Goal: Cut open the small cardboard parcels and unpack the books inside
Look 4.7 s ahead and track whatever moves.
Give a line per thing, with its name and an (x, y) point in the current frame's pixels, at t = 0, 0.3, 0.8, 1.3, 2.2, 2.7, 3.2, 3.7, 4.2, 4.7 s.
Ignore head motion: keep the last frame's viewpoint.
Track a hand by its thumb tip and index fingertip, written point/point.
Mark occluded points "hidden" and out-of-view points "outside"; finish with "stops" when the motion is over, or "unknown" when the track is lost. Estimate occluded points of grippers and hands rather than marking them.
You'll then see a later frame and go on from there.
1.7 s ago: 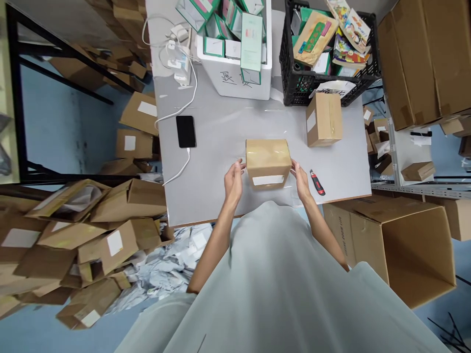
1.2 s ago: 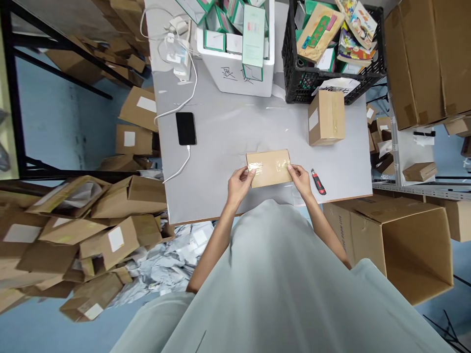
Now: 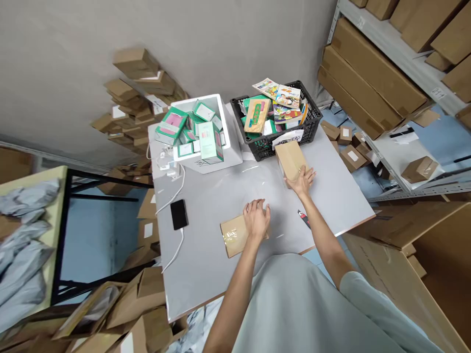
small taped cardboard parcel: (241, 233) (241, 234) (242, 234) (239, 244) (238, 245) (236, 245) (235, 247) stops
small taped cardboard parcel: (291, 161) (280, 169) (267, 166) stops
red and black utility knife: (304, 218) (304, 218) (304, 218) (304, 218) (301, 219) (302, 218) (269, 235) (220, 259) (218, 260) (215, 259)
left hand: (267, 205)/(267, 201) (265, 207)/(266, 203) (264, 205)/(267, 201) (229, 241)/(225, 230) (207, 253)/(215, 241) (226, 259)/(223, 241) stops
right hand: (285, 178)/(304, 166) (274, 188)/(293, 173) (259, 184)/(282, 172) (272, 220)/(278, 217) (300, 222)/(304, 212) (306, 224)/(307, 216) unknown

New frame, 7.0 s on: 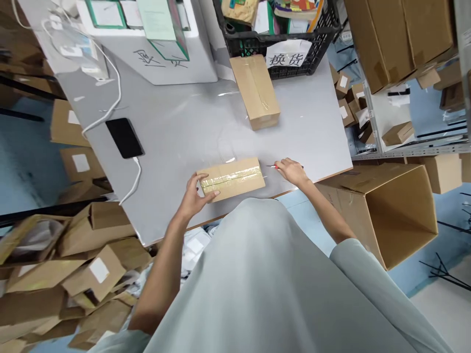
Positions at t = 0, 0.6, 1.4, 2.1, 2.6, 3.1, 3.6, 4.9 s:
small taped cardboard parcel: (231, 179) (234, 177) (244, 169) (233, 174) (229, 174) (232, 176) (231, 174) (228, 171)
red and black utility knife: (283, 167) (282, 186) (260, 185) (229, 190) (227, 193) (236, 200) (258, 195) (256, 166)
left hand: (217, 191)/(207, 177) (251, 179)/(254, 160) (228, 184)/(217, 167) (208, 177)/(210, 171) (206, 177)/(209, 171) (207, 179)/(210, 175) (204, 176)/(207, 169) (249, 171)/(252, 158)
right hand: (277, 168)/(276, 168) (279, 184)/(278, 190) (254, 185)/(256, 191) (224, 193)/(224, 191) (220, 194)/(225, 191) (234, 204)/(238, 199) (253, 198)/(256, 197) (254, 170)/(258, 163)

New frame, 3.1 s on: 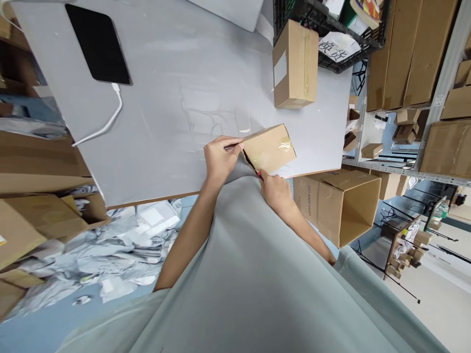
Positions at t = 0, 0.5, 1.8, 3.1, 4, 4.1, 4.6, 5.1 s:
red and black utility knife: (260, 175) (290, 174) (292, 147) (299, 166) (309, 160) (313, 158) (302, 149) (282, 149)
left hand: (243, 146)/(245, 143) (245, 142)/(247, 136) (285, 150)/(288, 139) (290, 152)/(292, 148) (293, 161)/(298, 130) (293, 161)/(301, 125) (250, 169)/(236, 130) (247, 159)/(239, 136)
right hand: (261, 178)/(260, 174) (288, 176)/(285, 176) (293, 151)/(292, 145) (300, 167)/(297, 161) (310, 162)/(305, 159) (312, 160)/(307, 158) (302, 150)/(296, 148) (284, 153)/(279, 146)

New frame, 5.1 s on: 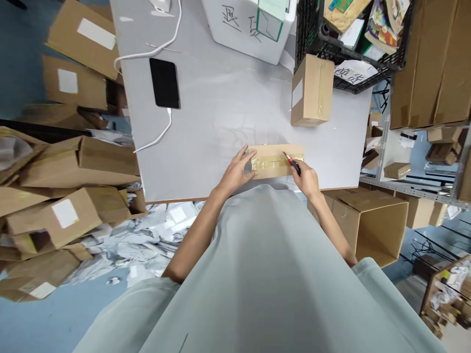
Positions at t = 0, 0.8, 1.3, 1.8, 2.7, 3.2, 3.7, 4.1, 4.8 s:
small taped cardboard parcel: (276, 162) (275, 161) (276, 160) (276, 160) (289, 156) (284, 152) (284, 153) (284, 152) (286, 156)
red and black utility knife: (294, 164) (265, 162) (274, 161) (348, 160) (323, 169) (306, 165) (278, 167) (272, 164) (271, 171)
left hand: (260, 172)/(256, 151) (258, 172)/(256, 151) (258, 171)/(254, 151) (259, 170)/(251, 151) (297, 173)/(300, 133) (277, 175)/(259, 135) (266, 145)/(263, 140) (265, 145)/(263, 140) (266, 150)/(263, 146)
right hand: (295, 168)/(291, 161) (271, 164)/(266, 163) (267, 164)/(266, 163) (336, 158)/(333, 162) (322, 169)/(314, 167) (304, 165)/(299, 161) (277, 171)/(276, 159) (272, 169)/(273, 159) (280, 182)/(273, 176)

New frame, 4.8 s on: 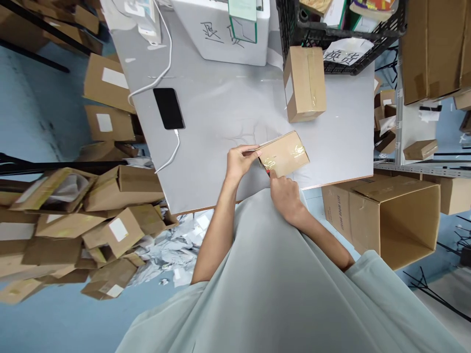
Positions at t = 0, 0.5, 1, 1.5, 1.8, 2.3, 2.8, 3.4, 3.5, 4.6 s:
red and black utility knife: (269, 173) (268, 172) (278, 177) (277, 177) (276, 176) (269, 173) (280, 186) (310, 161) (309, 158) (317, 169)
left hand: (262, 151)/(259, 148) (260, 147)/(259, 143) (262, 146)/(260, 144) (261, 145)/(260, 144) (265, 145)/(260, 144) (264, 144)/(260, 142) (262, 146)/(260, 143) (301, 164)/(302, 143) stops
right hand: (279, 182)/(273, 177) (274, 179)/(273, 172) (282, 182)/(279, 171) (280, 180)/(275, 169) (281, 179)/(275, 168) (274, 176)/(272, 168) (283, 188)/(279, 179) (313, 163)/(311, 153) (312, 160)/(310, 150) (321, 172)/(319, 165)

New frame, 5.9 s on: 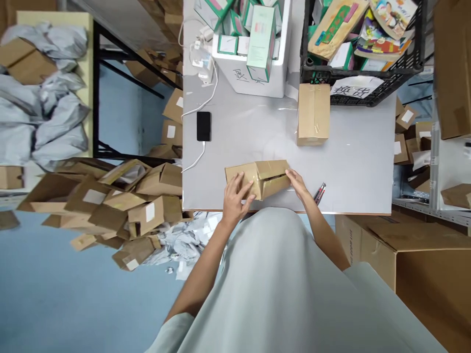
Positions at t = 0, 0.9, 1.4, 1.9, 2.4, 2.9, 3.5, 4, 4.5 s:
small taped cardboard parcel: (258, 179) (242, 179) (239, 188) (242, 179) (237, 180) stops
book in white foam sleeve: hidden (242, 181) (242, 181) (242, 181) (242, 181) (242, 181) (245, 177) (241, 179) (205, 189)
left hand: (253, 194)/(252, 181) (215, 183)/(219, 183) (218, 199)/(218, 186) (222, 196)/(218, 178) (228, 192)/(229, 177) (200, 187)/(202, 175) (244, 183)/(248, 173) (234, 183)/(237, 181) (179, 185)/(195, 180)
right hand: (286, 170)/(285, 169) (263, 189)/(268, 180) (260, 184)/(258, 165) (263, 159)/(270, 156) (247, 186)/(252, 168) (275, 191)/(278, 179) (268, 190)/(269, 179) (264, 198)/(268, 186) (243, 188)/(263, 163)

